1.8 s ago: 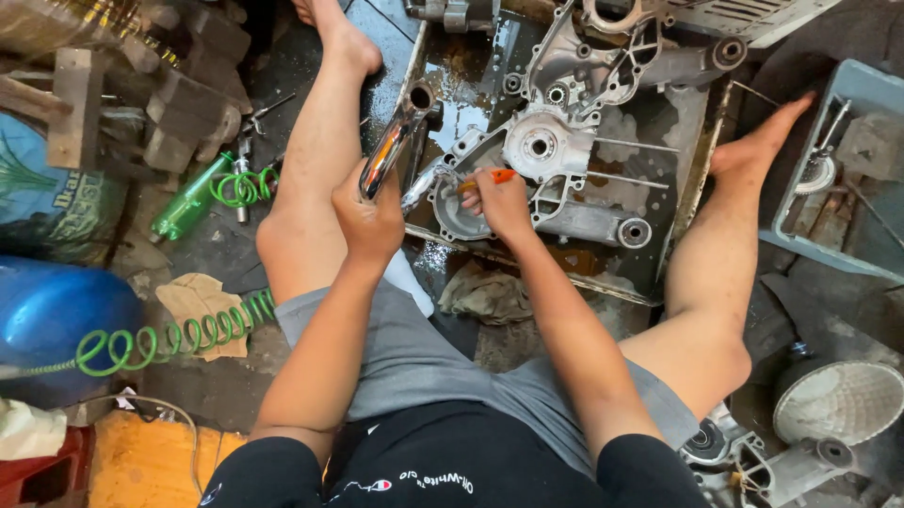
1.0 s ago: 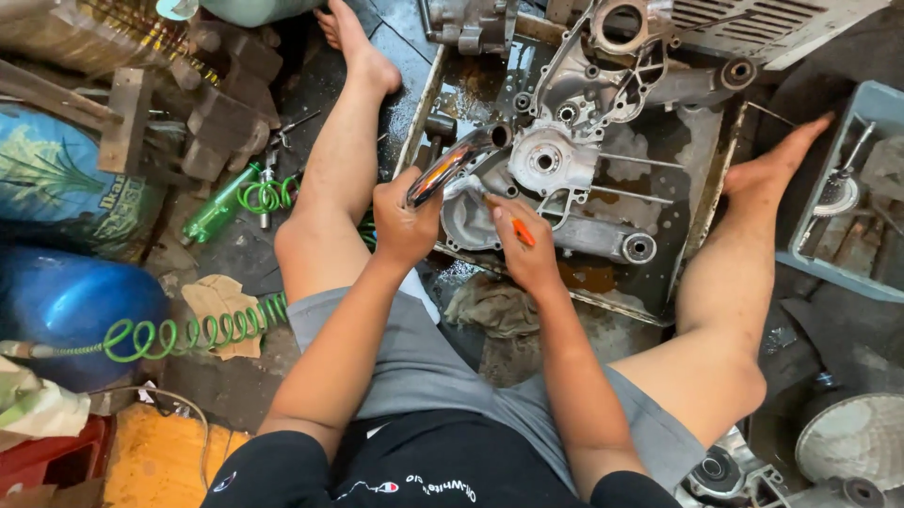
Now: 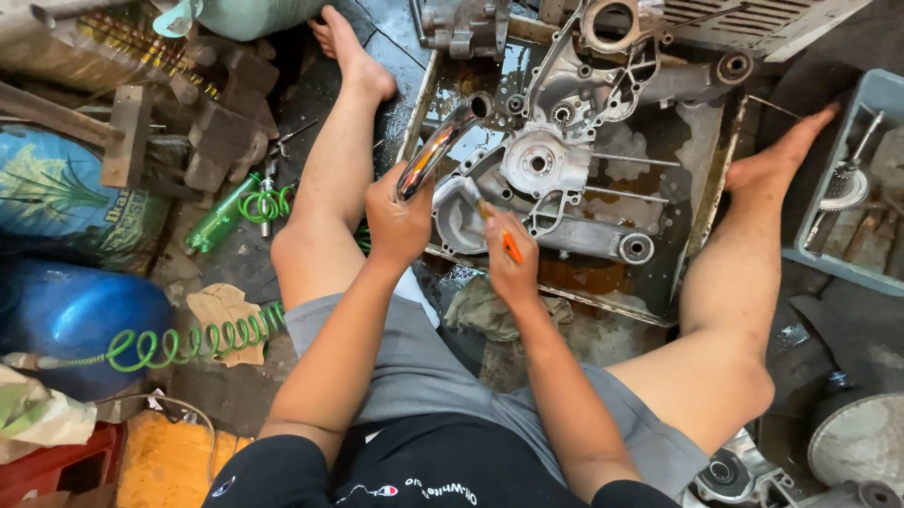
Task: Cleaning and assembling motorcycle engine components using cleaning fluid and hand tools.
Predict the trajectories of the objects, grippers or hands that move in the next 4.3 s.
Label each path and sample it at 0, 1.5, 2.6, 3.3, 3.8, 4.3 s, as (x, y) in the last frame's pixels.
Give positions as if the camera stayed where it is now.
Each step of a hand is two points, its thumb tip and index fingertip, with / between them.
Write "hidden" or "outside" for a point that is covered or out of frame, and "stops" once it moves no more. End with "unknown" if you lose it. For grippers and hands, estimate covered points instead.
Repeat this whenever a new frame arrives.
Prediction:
curved chrome pipe: (438, 144) (422, 178) (451, 129) (479, 114) (486, 103) (482, 103)
orange-handled brush: (499, 231) (515, 213) (508, 224) (535, 200) (540, 104) (528, 138)
left hand: (427, 169)/(415, 205) (413, 182)/(397, 215) (442, 174)/(434, 194) (473, 185)/(463, 213) (476, 185)/(465, 208) (477, 182)/(470, 207)
right hand: (490, 222)/(476, 211) (517, 202)/(500, 200) (522, 217)/(498, 210) (528, 183)/(499, 173) (526, 100)/(503, 92) (507, 132)/(484, 107)

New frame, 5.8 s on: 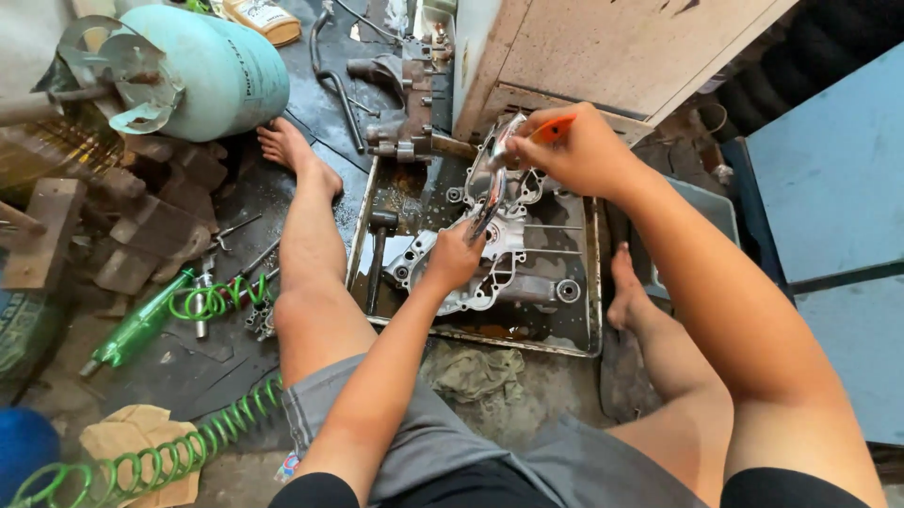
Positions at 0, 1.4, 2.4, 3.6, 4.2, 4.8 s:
curved chrome pipe: (497, 183) (553, 205) (469, 170) (455, 182) (478, 214) (490, 193)
orange-handled brush: (534, 138) (595, 120) (587, 203) (554, 224) (534, 215) (539, 228)
left hand: (487, 232)/(483, 245) (548, 249)/(526, 263) (462, 158)/(452, 188) (433, 171)/(435, 209) (455, 215)/(450, 255) (471, 201)/(467, 242)
right hand: (514, 146)/(515, 145) (585, 116)/(598, 126) (581, 211)/(577, 196) (547, 225)/(540, 216) (529, 217)/(532, 221) (530, 227)/(537, 232)

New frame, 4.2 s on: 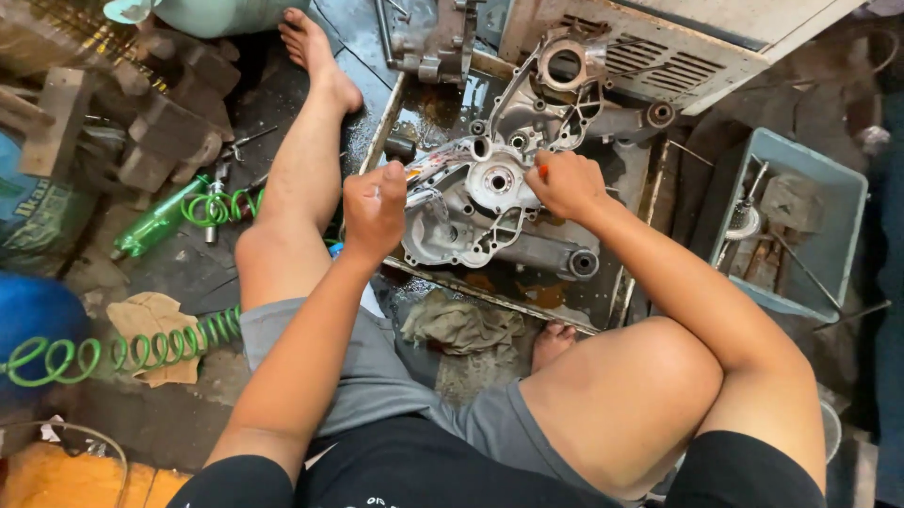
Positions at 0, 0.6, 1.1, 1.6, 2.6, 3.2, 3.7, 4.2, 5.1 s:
curved chrome pipe: (431, 165) (442, 139) (345, 115) (405, 134) (442, 148) (444, 154) (443, 155) (451, 158) (444, 155)
orange-handled brush: (541, 171) (544, 188) (535, 163) (497, 206) (535, 198) (534, 171) (530, 200) (521, 182) (527, 188)
left hand: (394, 163)/(392, 212) (408, 148)/(408, 199) (364, 118)/(396, 154) (390, 168)/(438, 210) (420, 177)/(446, 238) stops
right hand: (532, 172)/(539, 177) (532, 185)/(543, 192) (535, 164)/(526, 155) (489, 209)/(480, 198) (529, 196)/(513, 193) (520, 185)/(506, 184) (526, 180)/(512, 171) (506, 192)/(491, 180) (515, 191)/(501, 183)

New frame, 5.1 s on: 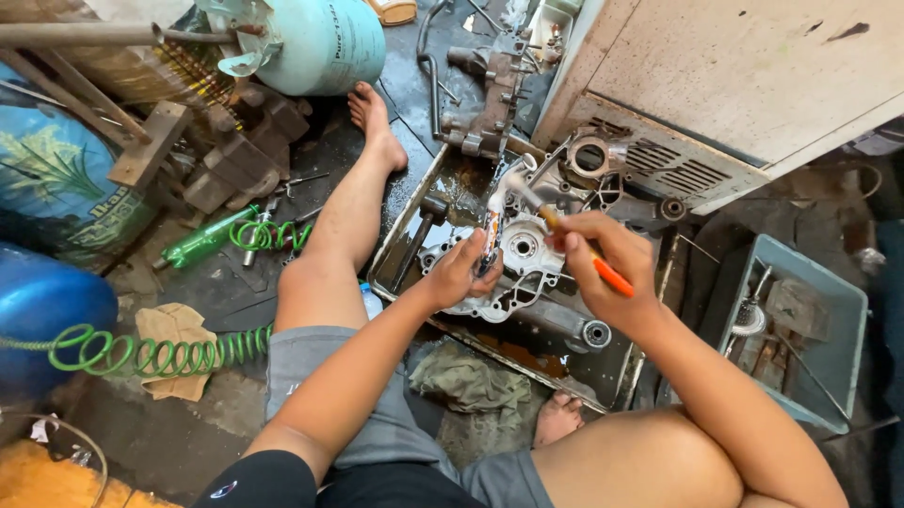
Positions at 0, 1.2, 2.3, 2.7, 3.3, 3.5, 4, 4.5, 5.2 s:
curved chrome pipe: (496, 210) (506, 220) (508, 235) (513, 246) (514, 242) (513, 240) (511, 243) (515, 256) (517, 260)
orange-handled brush: (571, 240) (553, 255) (680, 217) (659, 220) (668, 226) (665, 225) (661, 226) (677, 225) (673, 222)
left hand: (479, 227)/(488, 284) (491, 235)/(492, 294) (510, 266)/(476, 281) (511, 280)/(480, 296) (510, 275)/(478, 297) (507, 277)/(477, 299) (510, 282)/(478, 307) (515, 293)/(479, 315) (516, 299)/(480, 318)
right hand: (561, 241)/(549, 234) (543, 257)/(537, 245) (676, 213)/(678, 210) (639, 217)/(640, 212) (645, 213)/(637, 213) (642, 218)/(634, 216) (645, 224)/(636, 219) (670, 220)/(652, 221) (664, 214)/(652, 221)

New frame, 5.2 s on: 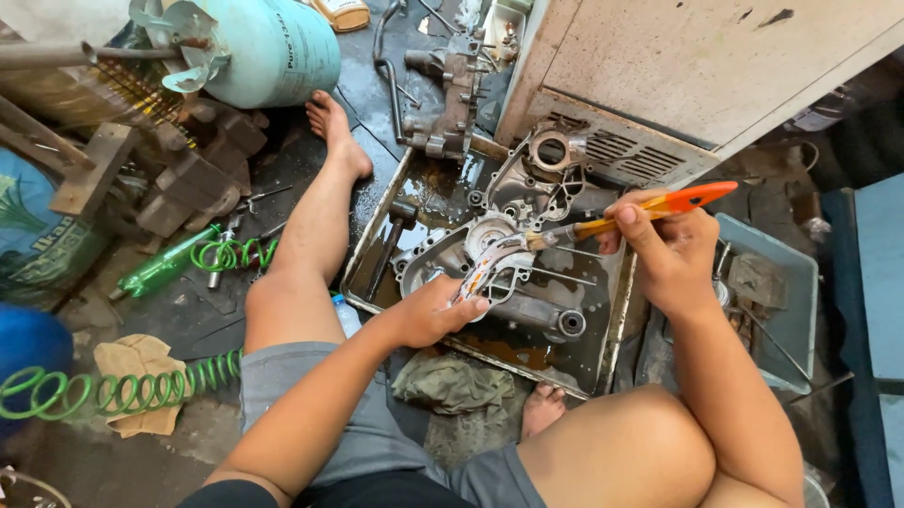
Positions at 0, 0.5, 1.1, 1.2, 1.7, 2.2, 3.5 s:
right hand: (619, 207)/(609, 214) (599, 221)/(590, 222) (619, 205)/(604, 214) (617, 206)/(603, 213) (612, 211)/(607, 215) (618, 205)/(609, 211) (622, 202)/(614, 210)

